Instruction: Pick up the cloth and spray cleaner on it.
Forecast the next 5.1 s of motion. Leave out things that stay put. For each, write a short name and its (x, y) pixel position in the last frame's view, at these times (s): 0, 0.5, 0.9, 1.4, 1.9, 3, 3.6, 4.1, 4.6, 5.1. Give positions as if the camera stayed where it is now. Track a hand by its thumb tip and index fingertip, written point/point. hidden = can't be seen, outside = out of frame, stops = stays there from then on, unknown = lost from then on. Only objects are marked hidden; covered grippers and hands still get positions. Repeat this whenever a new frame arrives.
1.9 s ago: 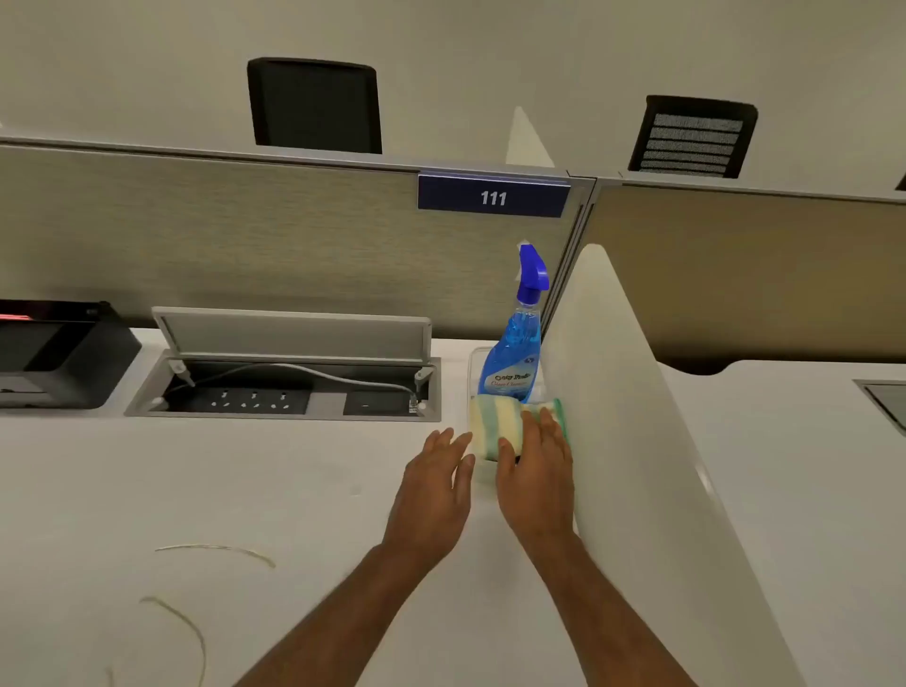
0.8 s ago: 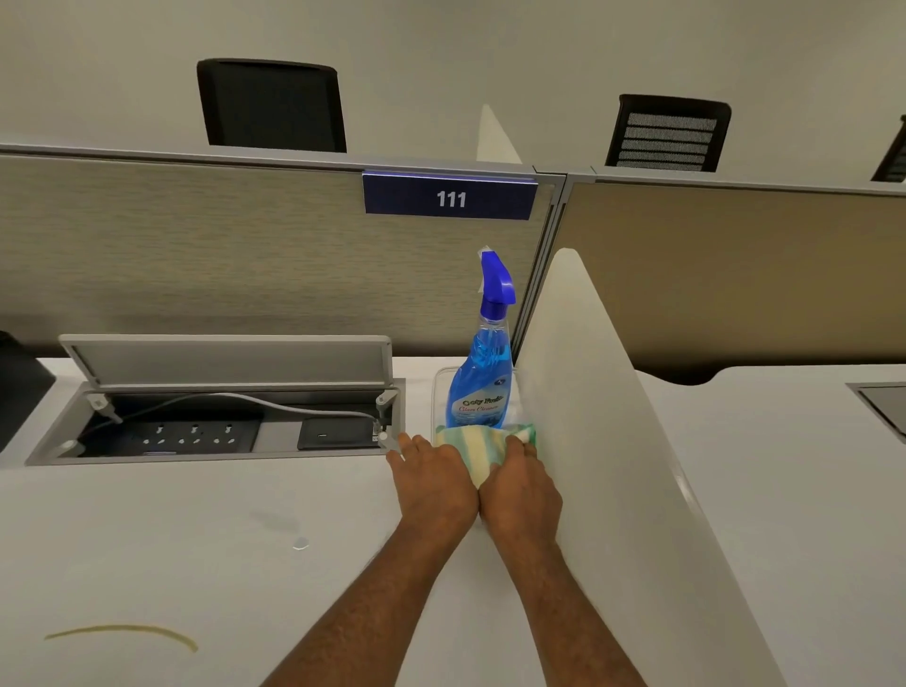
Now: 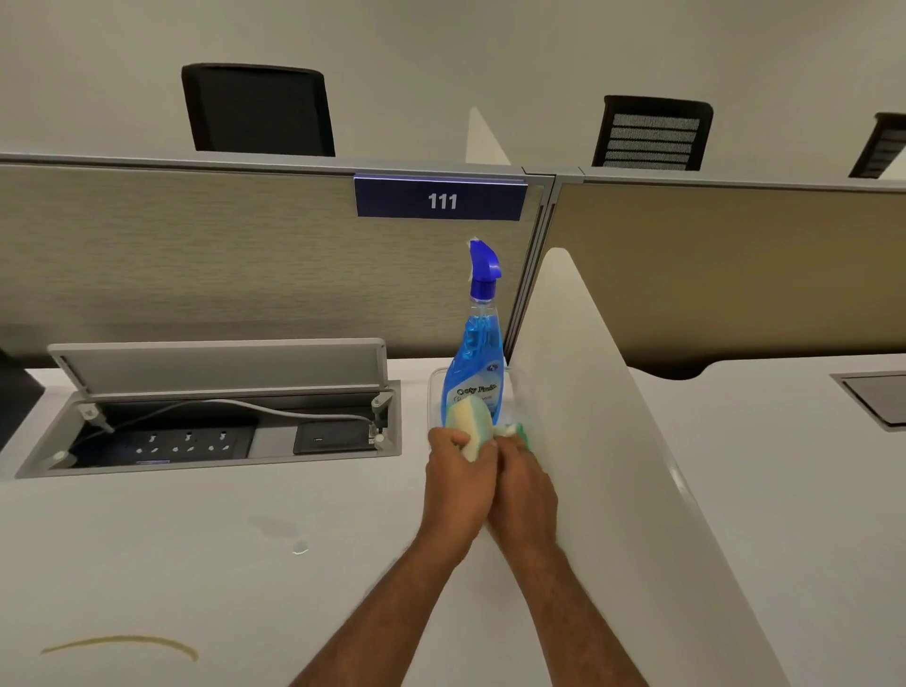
green and yellow striped cloth: (476, 428) (470, 439) (460, 436) (450, 429) (435, 421) (345, 429) (303, 444) (194, 468) outside outside
blue spray cleaner bottle: (476, 356) (476, 356) (476, 356) (476, 356) (476, 356) (462, 405) (472, 381) (315, 589) hidden hidden
left hand: (495, 433)/(471, 434) (455, 439)/(440, 416) (438, 441)/(437, 412) (411, 426)/(416, 411) (421, 422)/(426, 407) (330, 433)/(331, 404) (285, 449)/(287, 420) (150, 486)/(176, 443) outside/(2, 484) outside
right hand: (471, 459)/(490, 449) (492, 431)/(514, 416) (488, 409)/(518, 410) (480, 414)/(473, 419) (465, 409)/(473, 397) (457, 335)/(476, 333) (490, 293)/(510, 289) (393, 366)/(413, 388) (59, 587)/(108, 558) outside

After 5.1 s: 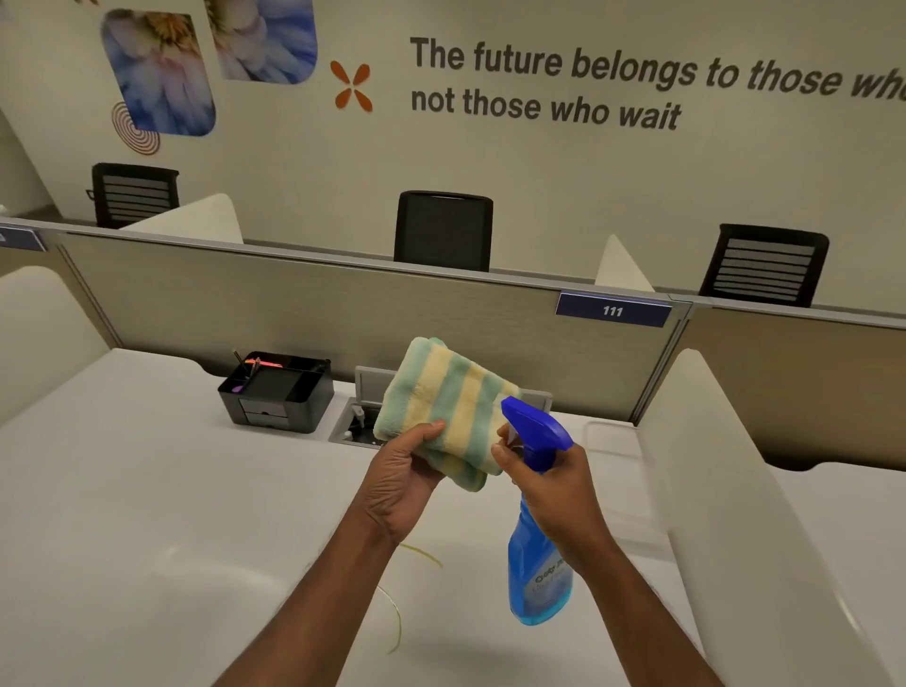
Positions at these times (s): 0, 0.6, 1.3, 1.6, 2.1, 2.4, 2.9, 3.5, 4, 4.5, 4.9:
green and yellow striped cloth: (446, 408) (431, 400) (416, 382) (419, 389) (431, 399) (440, 398) (463, 419) (502, 454) (499, 459) (496, 458) (469, 467)
blue spray cleaner bottle: (538, 531) (509, 513) (526, 513) (523, 511) (512, 509) (516, 509) (558, 538) (640, 544) stops
left hand: (445, 427)/(438, 399) (429, 424)/(423, 397) (410, 401)/(401, 372) (413, 409)/(405, 379) (430, 421)/(422, 397) (441, 420)/(434, 398) (460, 436)/(452, 412) (498, 475)/(498, 446) (494, 478)/(485, 451) (490, 477)/(482, 451) (463, 485)/(457, 459)
right hand: (497, 445)/(511, 433) (458, 428)/(475, 413) (487, 423)/(497, 416) (491, 418)/(502, 414) (470, 420)/(487, 410) (469, 424)/(489, 419) (542, 460)/(557, 457) (652, 477)/(675, 472) (651, 483)/(674, 479) (640, 490)/(661, 487) (629, 513)/(686, 503)

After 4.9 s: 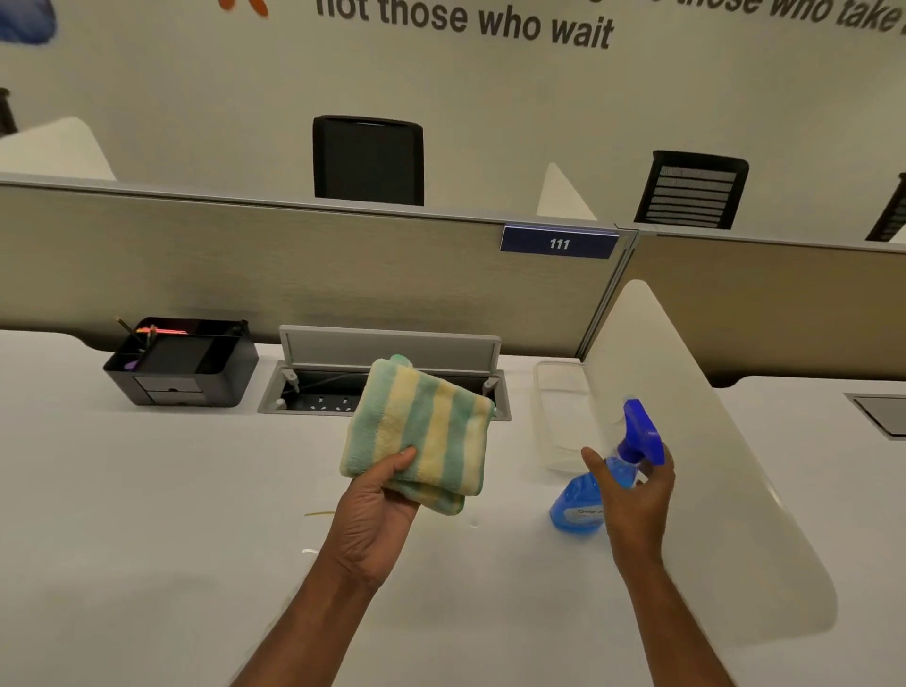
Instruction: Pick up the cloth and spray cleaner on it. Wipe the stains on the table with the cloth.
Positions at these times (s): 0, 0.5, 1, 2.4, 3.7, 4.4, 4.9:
green and yellow striped cloth: (419, 431) (360, 480) outside (385, 676) (405, 555) (282, 534) (231, 659)
left hand: (414, 452)/(404, 422) (352, 509)/(353, 466) outside (133, 640)/(139, 592) (159, 615)/(160, 566) stops
right hand: (588, 455)/(642, 437) (408, 573)/(412, 573) outside (367, 675)/(406, 656) (356, 550)/(407, 528) (221, 556)/(268, 505) outside/(204, 640)

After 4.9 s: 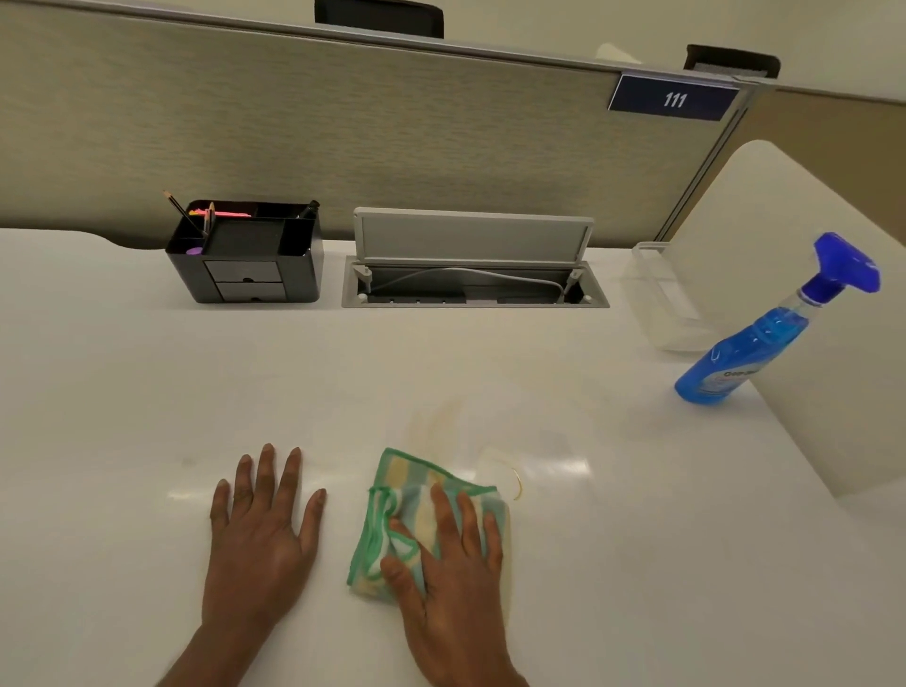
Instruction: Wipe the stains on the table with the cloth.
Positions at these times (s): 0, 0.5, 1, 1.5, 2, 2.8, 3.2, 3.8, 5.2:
green and yellow striped cloth: (429, 527) (524, 576) (523, 577) (553, 511) (521, 408) (429, 527) (574, 538) (446, 549) (573, 418)
right hand: (389, 559)/(389, 513) (570, 564)/(539, 533) (498, 570)/(515, 542) (517, 487)/(545, 464) (478, 393)/(509, 370) (364, 548)/(388, 477) (519, 533)/(550, 489) (373, 570)/(405, 502) (529, 403)/(565, 384)

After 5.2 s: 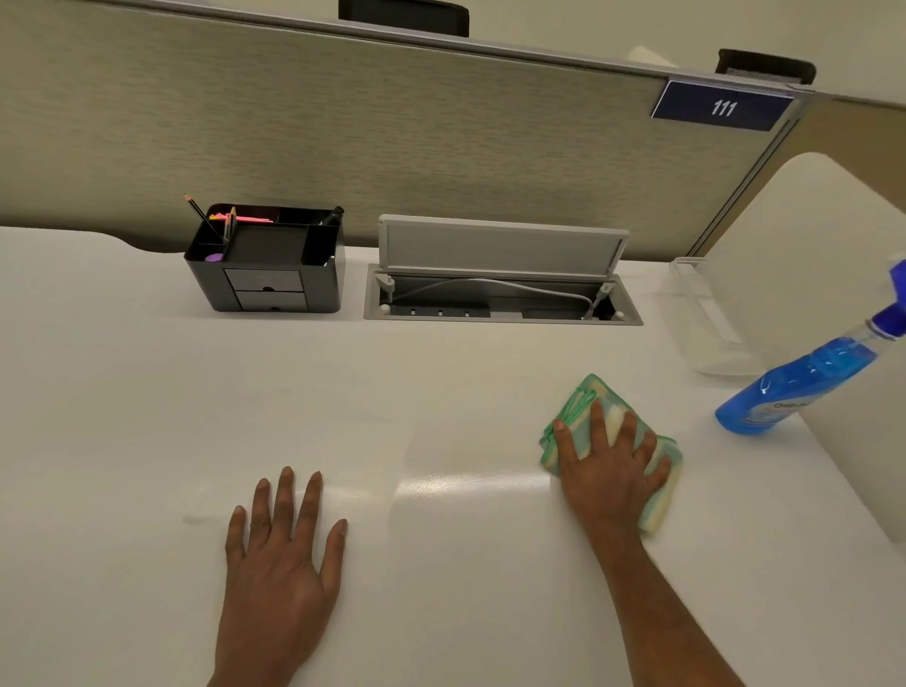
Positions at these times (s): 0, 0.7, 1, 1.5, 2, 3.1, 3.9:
green and yellow striped cloth: (610, 448) (549, 601) (459, 601) (410, 483) (506, 406) (461, 593) (595, 473)
right hand: (563, 430)/(600, 410) (480, 594)/(520, 545) (379, 615)/(421, 547) (351, 484)/(377, 438) (461, 397)/(488, 372) (386, 607)/(418, 539) (556, 462)/(578, 440)

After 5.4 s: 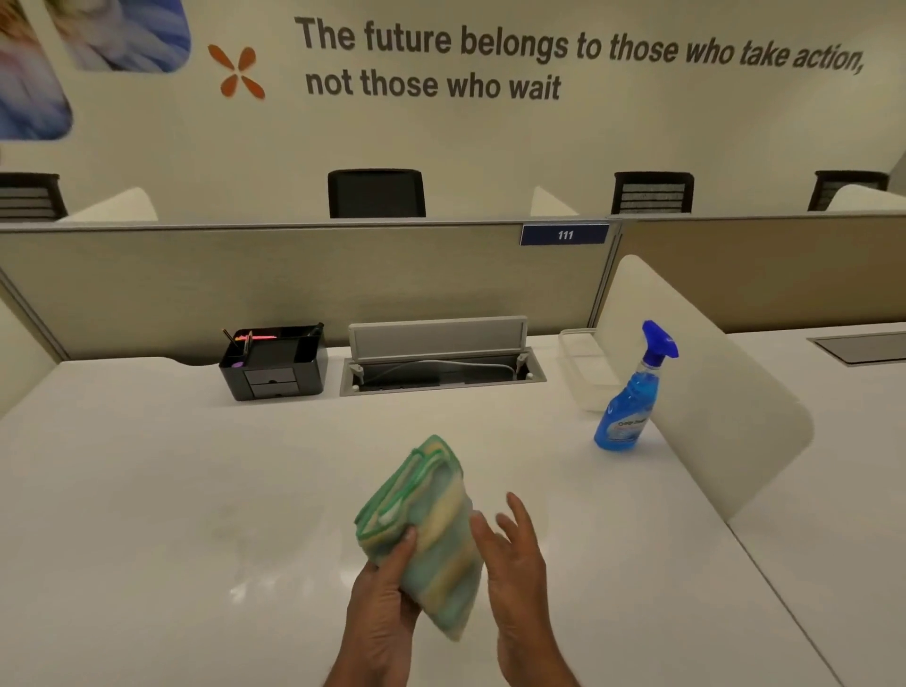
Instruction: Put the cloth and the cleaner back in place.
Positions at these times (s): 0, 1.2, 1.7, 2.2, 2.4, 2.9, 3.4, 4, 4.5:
green and yellow striped cloth: (425, 527) (591, 360) (634, 279) (612, 313) (608, 338) (604, 355) (602, 357) (604, 369) (602, 368)
left hand: (424, 537)/(423, 523) (572, 398)/(566, 355) (616, 302)/(609, 276) (598, 335)/(592, 314) (595, 357)/(595, 337) (605, 369)/(593, 355) (624, 371)/(590, 356) (619, 383)/(600, 382) (617, 389)/(598, 386)
right hand: (477, 515)/(507, 490) (630, 398)/(631, 358) (693, 272)/(669, 273) (655, 302)/(638, 309) (643, 341)/(638, 337) (628, 373)/(633, 357) (621, 382)/(629, 371) (625, 373)/(631, 371) (625, 373)/(630, 374)

